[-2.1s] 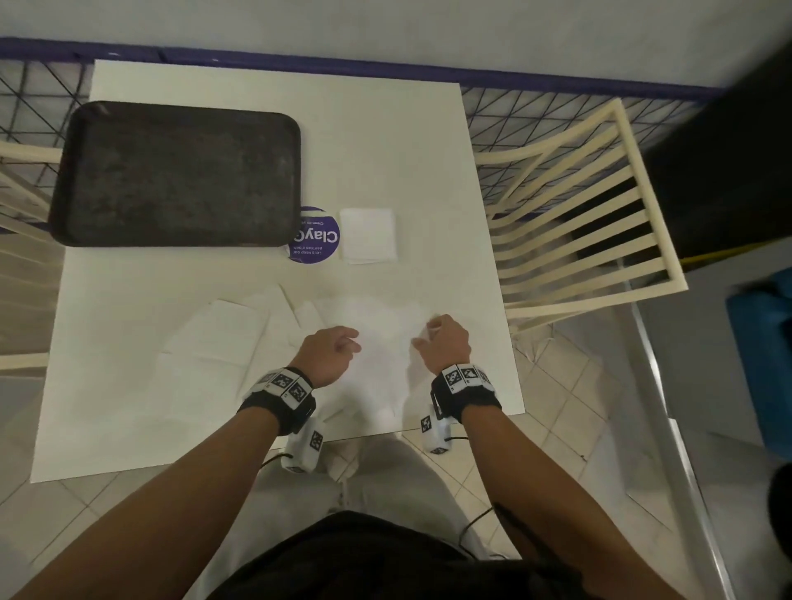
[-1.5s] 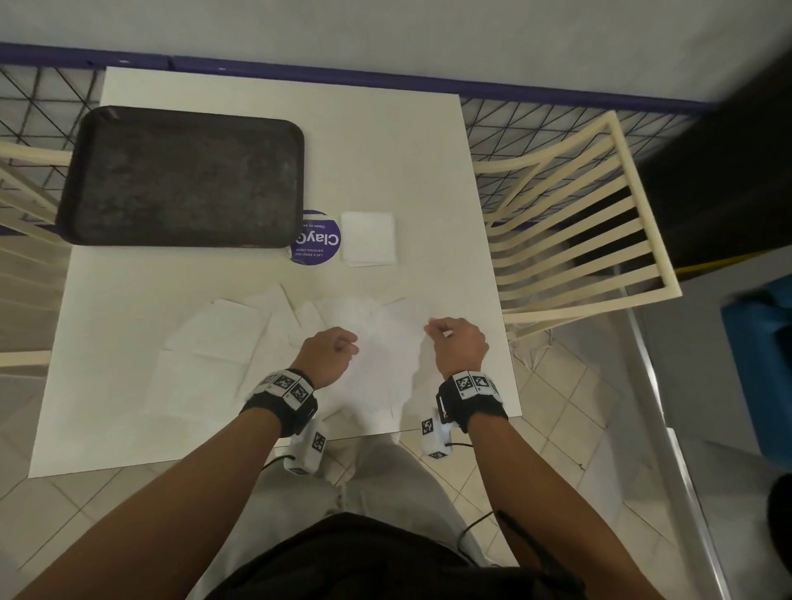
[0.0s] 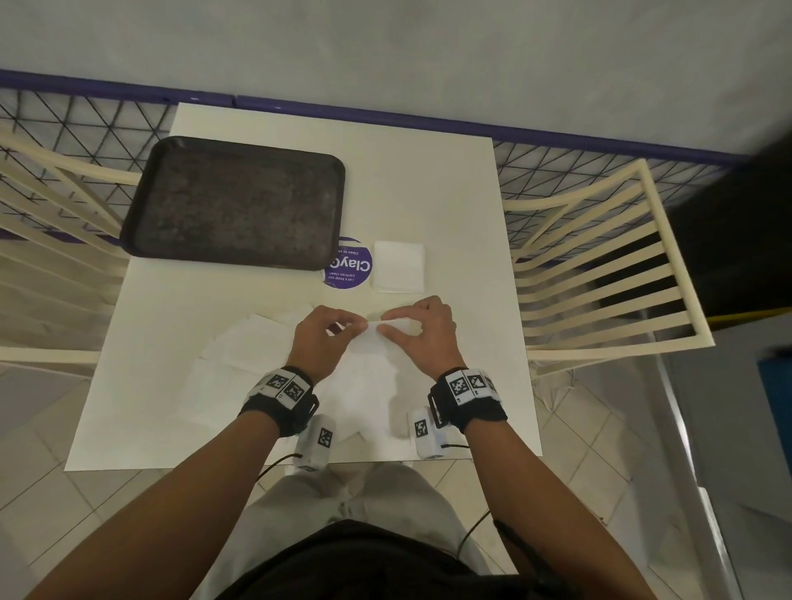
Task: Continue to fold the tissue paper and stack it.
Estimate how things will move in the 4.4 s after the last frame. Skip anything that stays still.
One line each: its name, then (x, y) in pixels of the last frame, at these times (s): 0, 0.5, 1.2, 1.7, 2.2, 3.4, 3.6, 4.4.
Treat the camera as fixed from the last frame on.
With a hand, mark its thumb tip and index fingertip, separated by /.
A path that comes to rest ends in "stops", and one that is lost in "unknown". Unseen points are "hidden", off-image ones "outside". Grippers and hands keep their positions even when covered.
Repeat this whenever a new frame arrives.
white tissue paper: (372, 346) (372, 337) (369, 324) (396, 261) stops
white tissue paper: hidden hidden hidden hidden hidden (380, 379) (381, 377) (407, 352)
left hand: (363, 323)/(361, 323) (353, 317)/(351, 322) (343, 298)/(345, 300) (347, 323)/(354, 329) (339, 328)/(347, 334) (349, 367)/(354, 366) (346, 368)/(351, 367) (364, 358)/(369, 364)
right hand: (377, 325)/(382, 315) (393, 314)/(394, 321) (385, 318)/(390, 320) (417, 258)/(420, 261) (415, 264)/(421, 261) (390, 371)/(396, 367) (392, 368)/(398, 369) (422, 336)/(424, 335)

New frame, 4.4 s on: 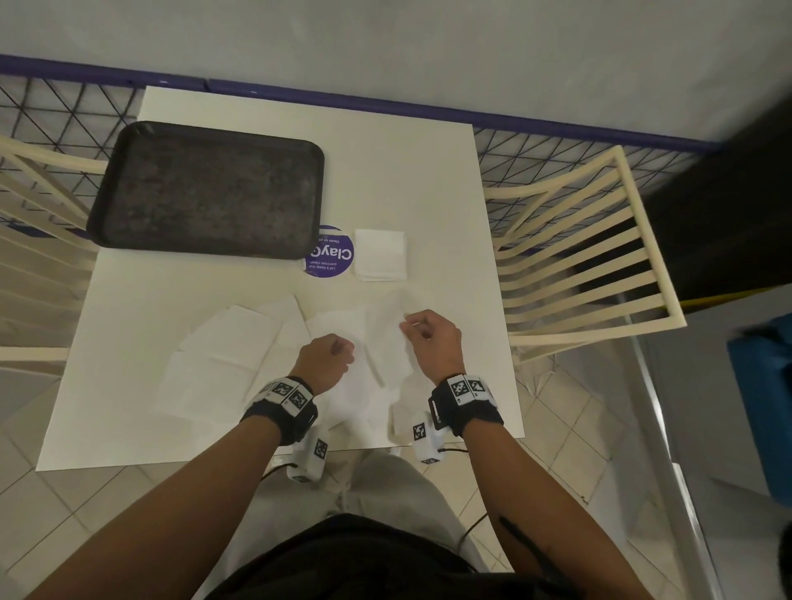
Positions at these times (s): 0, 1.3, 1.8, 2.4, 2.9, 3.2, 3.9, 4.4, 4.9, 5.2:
white tissue paper: (390, 339) (389, 336) (362, 338) (337, 332) (354, 311) (361, 288) (380, 251) stops
left hand: (347, 346)/(352, 352) (371, 314)/(371, 308) (349, 309)/(349, 309) (315, 297)/(317, 301) (327, 282)/(329, 284) (328, 276)/(325, 274) (318, 329)/(326, 331) (323, 322)/(331, 326) (335, 339)/(345, 340) (336, 346)/(341, 345)
right hand: (405, 323)/(407, 322) (401, 317)/(399, 304) (373, 311)/(376, 306) (362, 299)/(363, 304) (368, 295)/(376, 297) (384, 286)/(391, 290) (397, 251)/(402, 249) (407, 265)/(407, 263) (400, 343)/(406, 335) (404, 347)/(403, 345)

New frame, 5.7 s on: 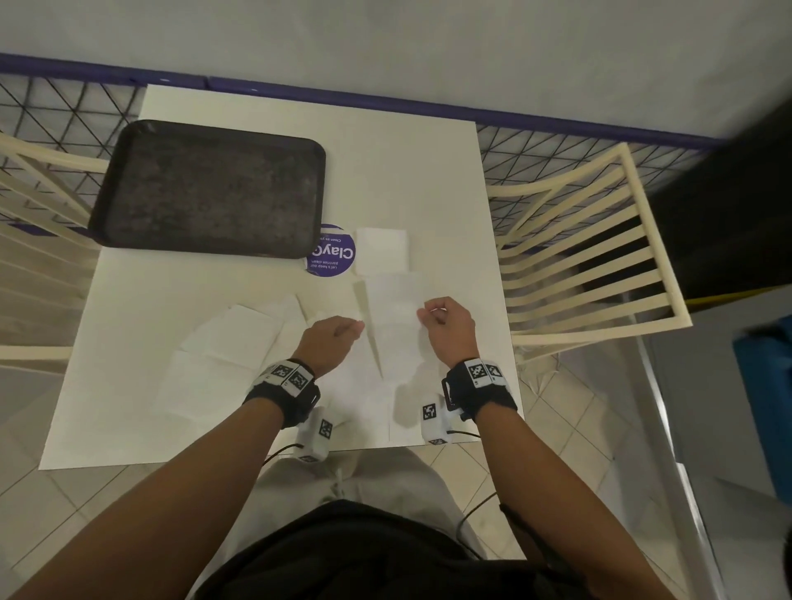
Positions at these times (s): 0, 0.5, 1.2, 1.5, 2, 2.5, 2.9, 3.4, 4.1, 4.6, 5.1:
white tissue paper: (398, 327) (375, 301) (365, 307) (365, 331) (365, 329) (358, 331) (358, 326) (362, 287) (380, 249) stops
left hand: (361, 323)/(362, 331) (353, 310)/(346, 300) (336, 308)/(345, 305) (325, 316)/(348, 305) (341, 306)/(344, 298) (347, 309)/(350, 308) (334, 298)/(338, 297) (328, 281)/(326, 277) (317, 312)/(325, 313) (328, 313)/(337, 314) (346, 348)/(353, 345)
right hand: (423, 311)/(425, 309) (394, 306)/(406, 292) (393, 314)/(387, 306) (404, 312)/(386, 306) (384, 305)/(383, 294) (363, 306)/(368, 311) (373, 299)/(376, 301) (382, 282)/(397, 290) (393, 247)/(401, 245) (402, 279)/(400, 276) (410, 349)/(409, 339)

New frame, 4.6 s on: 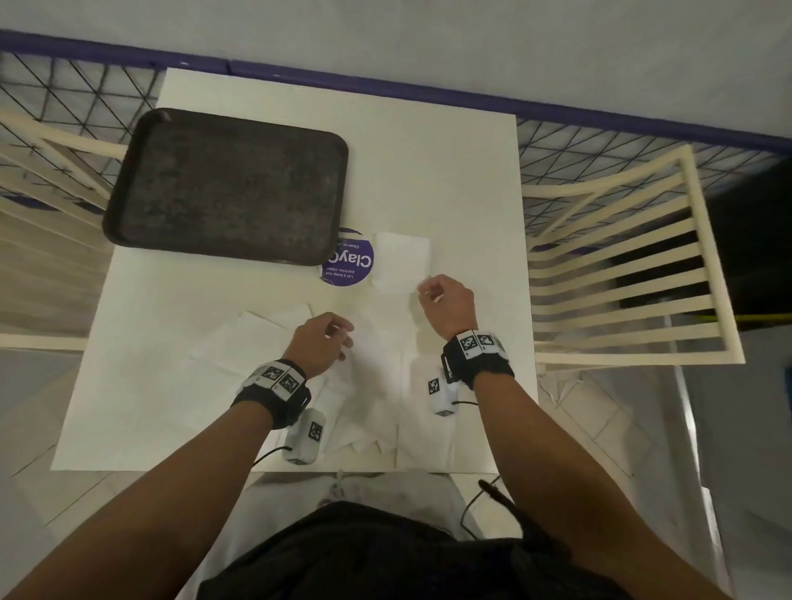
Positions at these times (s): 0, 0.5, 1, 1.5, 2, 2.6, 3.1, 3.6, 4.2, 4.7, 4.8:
white tissue paper: (424, 402) (420, 401) (410, 396) (379, 348) (374, 350) (369, 360) (366, 358) (357, 352) (361, 332) (398, 257) (400, 257)
left hand: (340, 329)/(350, 331) (357, 367)/(365, 364) (392, 371)/(385, 372) (351, 326)/(359, 328) (353, 336)/(353, 326) (334, 338)/(354, 326) (345, 321)/(345, 316) (342, 319)/(342, 320) (334, 302)/(332, 303) (332, 323)/(338, 327) (331, 327)/(336, 331)
right hand: (421, 295)/(419, 293) (425, 370)/(424, 358) (405, 342)/(409, 339) (400, 333)/(418, 306) (394, 327)/(404, 316) (410, 327)/(392, 323) (385, 313)/(387, 302) (378, 313)/(378, 320) (377, 319)/(385, 316) (419, 254)/(424, 254) (419, 252)/(424, 252)

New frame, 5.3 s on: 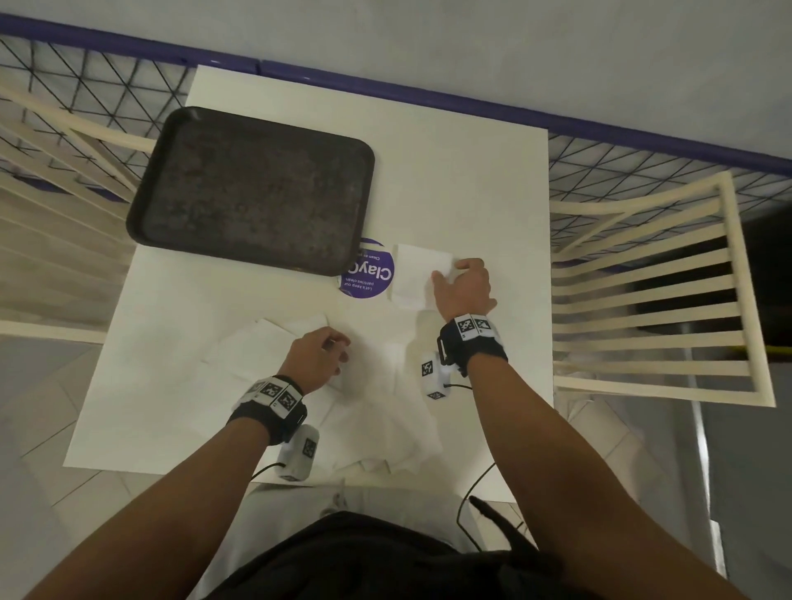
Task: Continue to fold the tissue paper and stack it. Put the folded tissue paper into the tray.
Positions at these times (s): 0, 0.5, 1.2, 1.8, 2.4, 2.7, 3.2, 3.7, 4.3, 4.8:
white tissue paper: hidden (376, 393) (381, 380) (377, 339) (368, 361) (367, 358) (363, 358) (364, 349) (415, 275) (424, 276)
left hand: (339, 342)/(346, 346) (335, 364)/(346, 367) (334, 368)/(336, 365) (360, 339)/(360, 338) (333, 345)/(356, 336) (349, 325)/(350, 318) (350, 327)/(358, 329) (338, 314)/(340, 315) (332, 331)/(340, 334) (322, 340)/(330, 343)
right hand: (439, 273)/(457, 267) (399, 356)/(402, 365) (405, 351)/(409, 354) (401, 336)/(413, 331) (417, 341)/(398, 338) (405, 338)/(393, 332) (362, 333)/(369, 338) (389, 328)/(392, 334) (440, 269)/(443, 271) (442, 268)/(457, 263)

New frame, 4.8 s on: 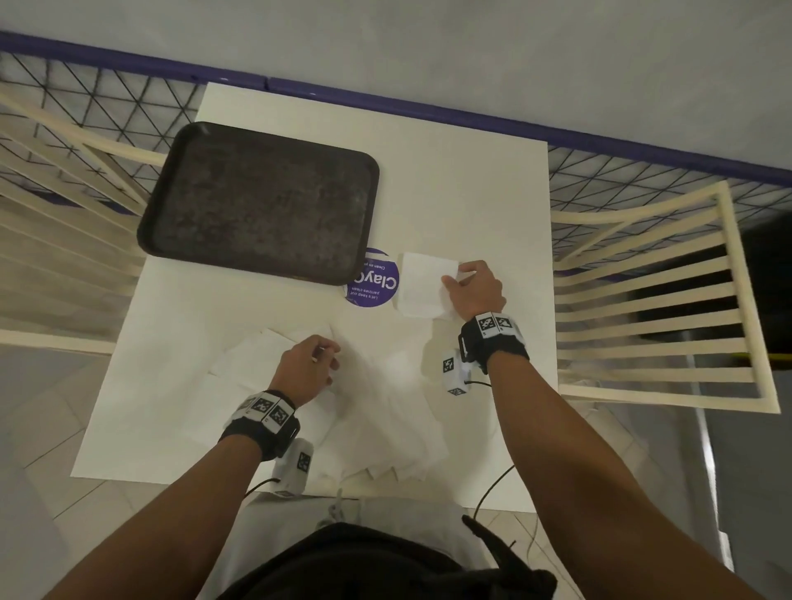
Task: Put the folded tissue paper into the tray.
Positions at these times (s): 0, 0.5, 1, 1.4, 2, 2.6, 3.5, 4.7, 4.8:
white tissue paper: hidden hidden (287, 394) (280, 396) (275, 379) (320, 353) (323, 384) stops
left hand: (329, 349)/(337, 351) (306, 363)/(316, 364) (251, 398)/(254, 400) (244, 402)/(249, 400) (260, 364)/(245, 344) (303, 339)/(302, 345) (299, 341)/(316, 347) (296, 342)/(297, 345) (298, 342)/(299, 344)
right hand: (447, 277)/(461, 272) (393, 332)/(387, 327) (314, 367)/(319, 356) (289, 366)/(302, 369) (307, 356)/(314, 360) (344, 351)/(360, 338) (377, 363)/(350, 360) (346, 355)/(349, 364) (351, 352)/(352, 360)

